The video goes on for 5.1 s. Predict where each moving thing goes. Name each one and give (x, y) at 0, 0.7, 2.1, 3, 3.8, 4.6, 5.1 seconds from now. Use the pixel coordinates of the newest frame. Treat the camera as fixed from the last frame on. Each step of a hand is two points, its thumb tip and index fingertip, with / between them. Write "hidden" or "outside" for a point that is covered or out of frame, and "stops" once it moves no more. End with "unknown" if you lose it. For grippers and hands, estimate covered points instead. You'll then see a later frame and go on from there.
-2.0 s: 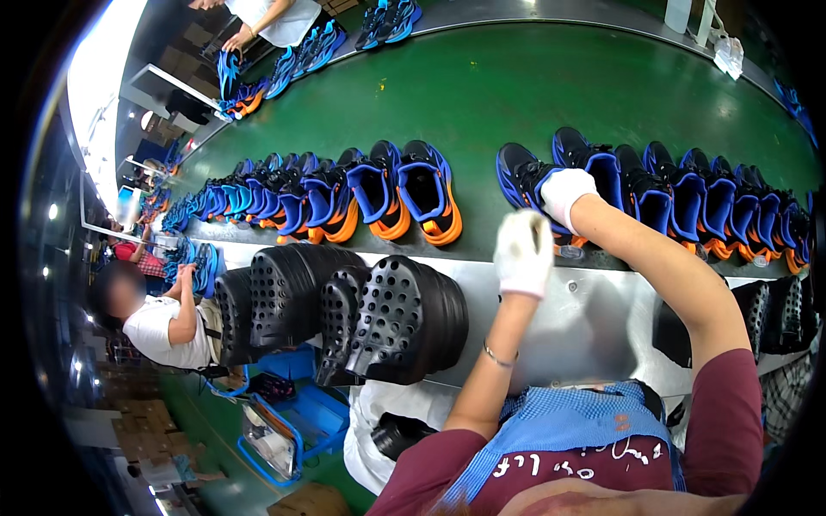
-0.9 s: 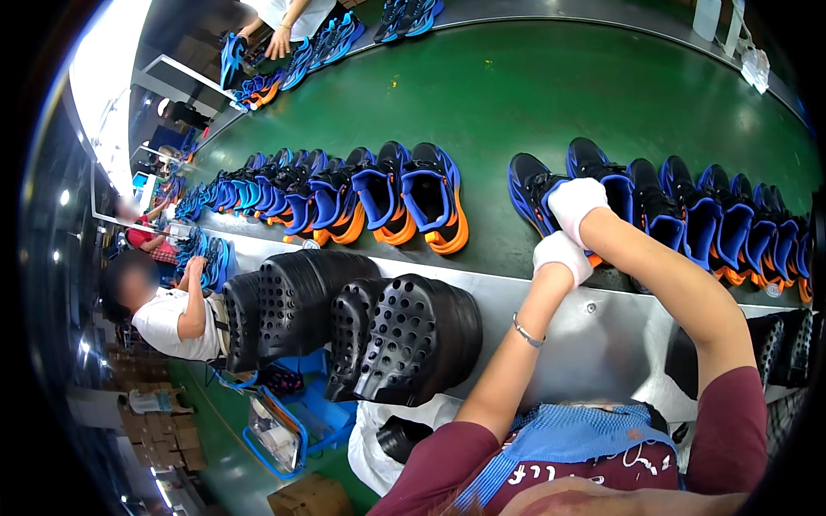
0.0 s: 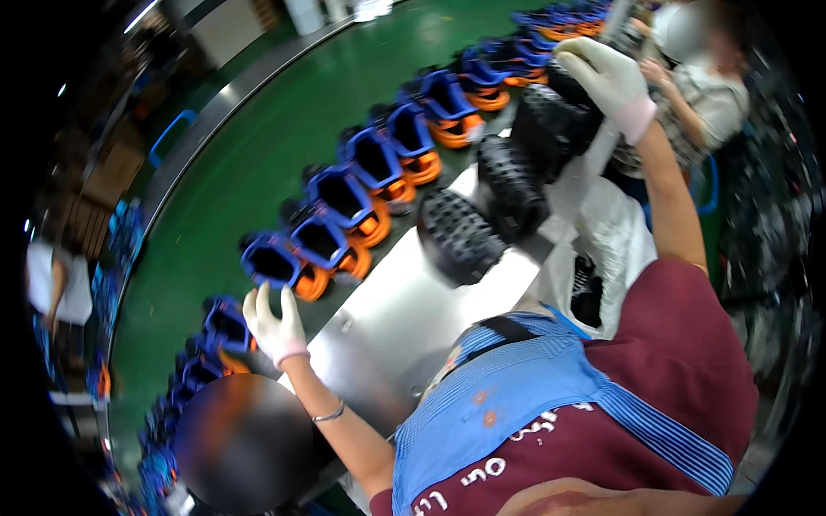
black, blue and orange sneaker: (281, 264) (280, 286) (254, 296) (270, 284) (270, 287) (252, 309) (252, 309)
black, blue and orange sneaker: (325, 243) (325, 243) (325, 243) (325, 243) (325, 243) (318, 250) (308, 239)
black perforated shoe insert: (568, 80) (570, 87) (290, 309) hidden hidden hidden hidden
left hand: (286, 291)/(266, 286) (304, 294)/(295, 295) (283, 309)/(289, 294) (324, 287)/(323, 296) (320, 291)/(314, 300) (344, 260)/(327, 258) (352, 247)/(323, 248)
right hand: (563, 59)/(561, 50) (586, 105)/(591, 86) (320, 308)/(323, 276) (284, 290)/(283, 285) (247, 296)/(267, 280) (598, 91)/(595, 80) (622, 123)/(609, 97)

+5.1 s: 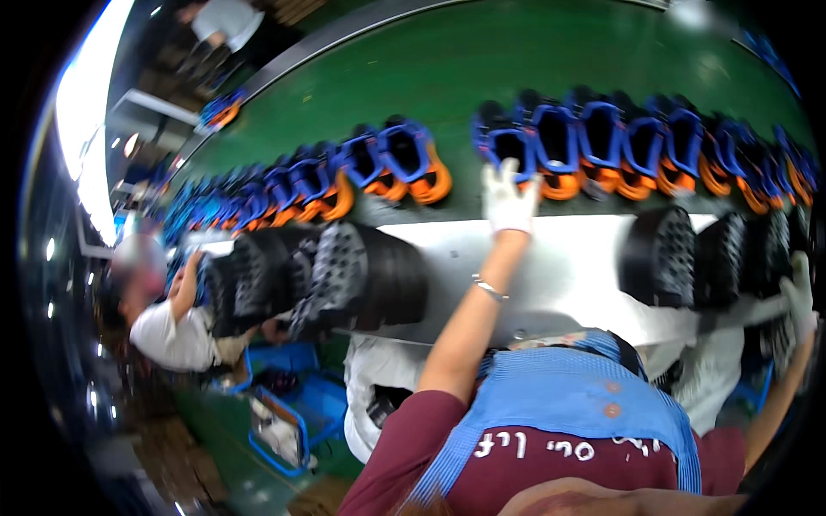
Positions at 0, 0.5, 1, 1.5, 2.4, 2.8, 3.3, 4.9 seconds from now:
black, blue and orange sneaker: (506, 144) (483, 150) (483, 150) (483, 150) (471, 156) (467, 151) (469, 151) (430, 167)
black, blue and orange sneaker: (552, 142) (552, 142) (552, 142) (552, 142) (552, 142) (552, 142) (552, 142) (517, 158)
black perforated shoe insert: (798, 239) (741, 188) (524, 215) (516, 179) hidden hidden hidden hidden
left hand: (536, 180)/(511, 162) (565, 178)/(528, 139) (485, 184)/(494, 171) (495, 200)/(481, 182) (523, 199)/(518, 198) (520, 197)/(514, 196) (513, 188)/(506, 192) (526, 193)/(506, 166)
right hand: (789, 286)/(797, 255) (764, 258)/(774, 220) (537, 242)/(544, 209) (540, 190)/(559, 181) (492, 150)/(493, 148) (491, 153)/(497, 151) (482, 160)/(489, 152) (797, 244)/(808, 240)

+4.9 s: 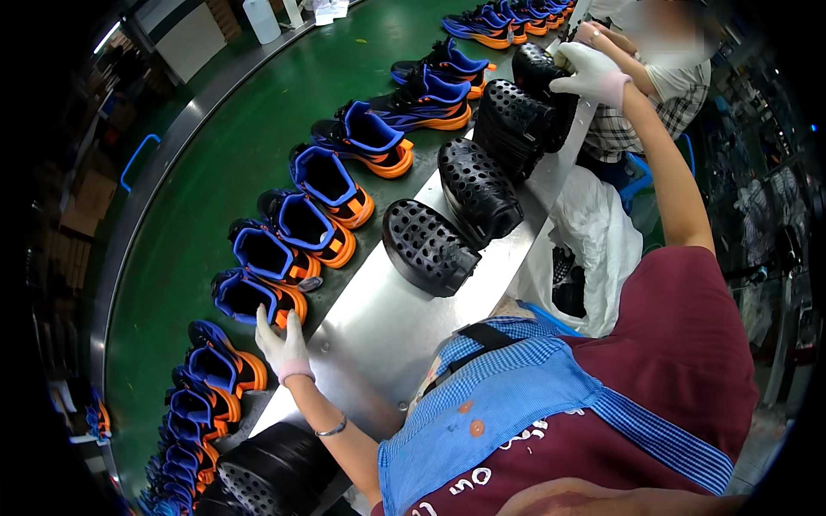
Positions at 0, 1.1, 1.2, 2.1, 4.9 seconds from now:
black, blue and orange sneaker: (258, 299) (225, 304) (225, 304) (237, 300) (202, 403)
black, blue and orange sneaker: (274, 255) (274, 255) (274, 255) (274, 255) (236, 313)
black perforated shoe insert: (542, 64) (259, 310) (252, 310) hidden hidden
left hand: (291, 315)/(262, 307) (273, 316)/(269, 319) (278, 315)/(266, 316) (304, 299)/(301, 309) (290, 313)/(261, 310)
right hand: (555, 81)/(564, 63) (283, 317)/(298, 280) (280, 308)/(296, 272) (256, 297)/(251, 292) unknown

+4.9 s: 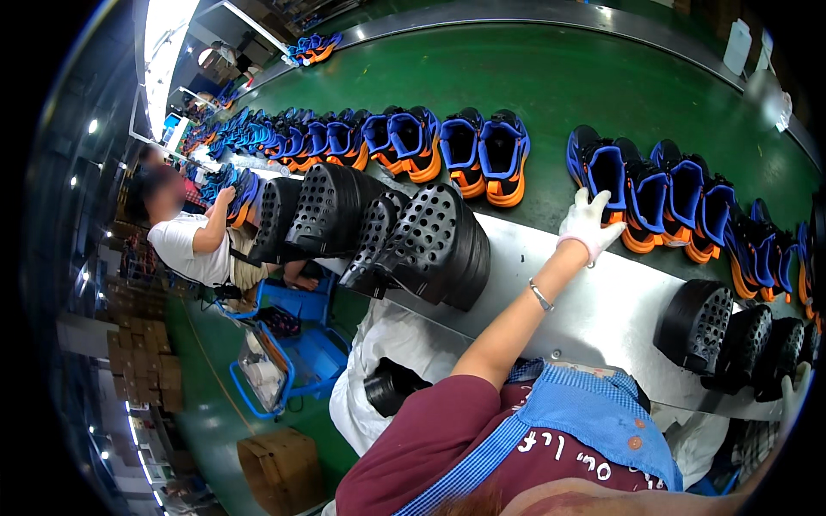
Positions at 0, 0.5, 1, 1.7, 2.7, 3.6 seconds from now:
black, blue and orange sneaker: (600, 174) (596, 177) (596, 177) (584, 167) (579, 168) (550, 158)
black perforated shoe insert: hidden (743, 261) (597, 230) hidden hidden hidden
left hand: (620, 227)/(605, 196) (661, 218)/(648, 189) (581, 189)/(589, 184) (610, 231)/(602, 211) (607, 225)/(602, 223) (579, 197)/(568, 182)

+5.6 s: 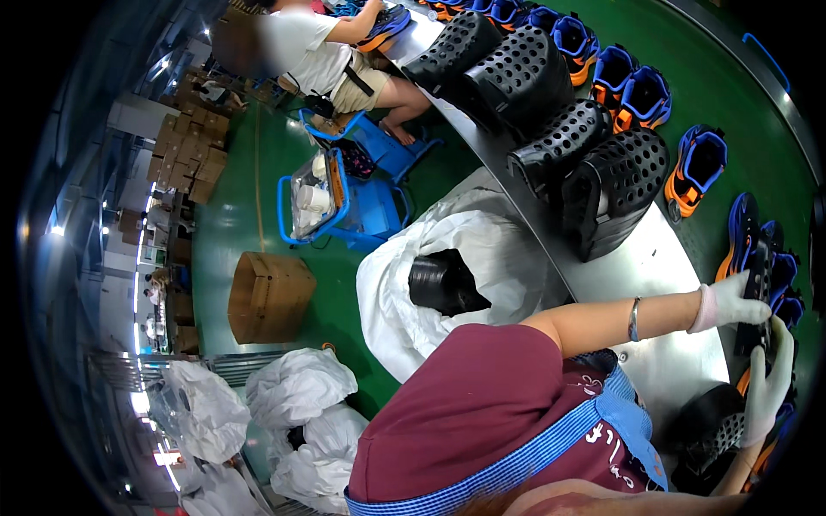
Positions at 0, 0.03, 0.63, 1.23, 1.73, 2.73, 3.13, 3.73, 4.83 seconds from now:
black, blue and orange sneaker: (742, 232) (742, 232) (742, 232) (740, 226) (736, 220) (722, 190) (733, 191) stops
black, blue and orange sneaker: (778, 264) (778, 264) (778, 264) (778, 264) (778, 264) (778, 264) (764, 259) (756, 269) (771, 264)
black perforated shoe insert: (756, 299) (753, 293) (745, 288) (748, 242) hidden hidden hidden hidden hidden
left hand: (762, 310)/(762, 298) (760, 304)/(759, 289) (741, 290)/(738, 286) (727, 289)/(733, 274) (720, 287)/(714, 280) (700, 205)/(712, 180) (746, 281)/(750, 256) (738, 295)/(742, 268) (762, 264)/(758, 274)
right hand: (763, 356)/(776, 323) (762, 350)/(773, 319) (755, 317)/(761, 330) (749, 250)/(750, 262) (739, 226)/(736, 227) unknown

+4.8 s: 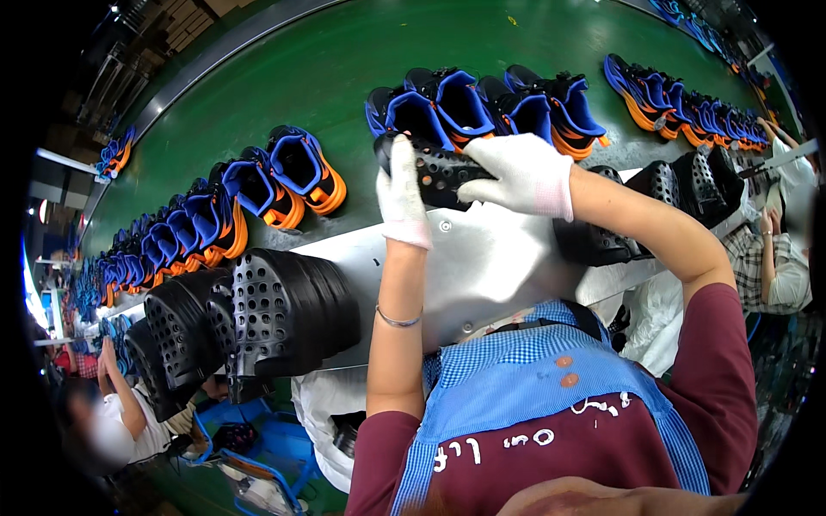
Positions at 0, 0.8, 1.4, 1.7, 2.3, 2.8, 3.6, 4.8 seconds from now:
black, blue and orange sneaker: (407, 120) (393, 129) (390, 132) (400, 135) (340, 143) (313, 154) stops
black perforated shoe insert: hidden hidden hidden hidden hidden (727, 167) (733, 173) (464, 129)
left hand: (397, 140)/(415, 140) (455, 170)/(440, 171) (453, 167)/(435, 169) (442, 157)/(430, 172) (371, 166)/(354, 161) (439, 157)/(416, 132) (453, 164)/(435, 147) (470, 163)/(452, 147)
right hand: (469, 194)/(483, 169) (420, 141)/(415, 136) (418, 141)/(410, 134) (451, 120)/(464, 116) (745, 180)/(744, 175) (732, 180)/(743, 171) (734, 187)/(745, 184) (491, 130)/(511, 116)

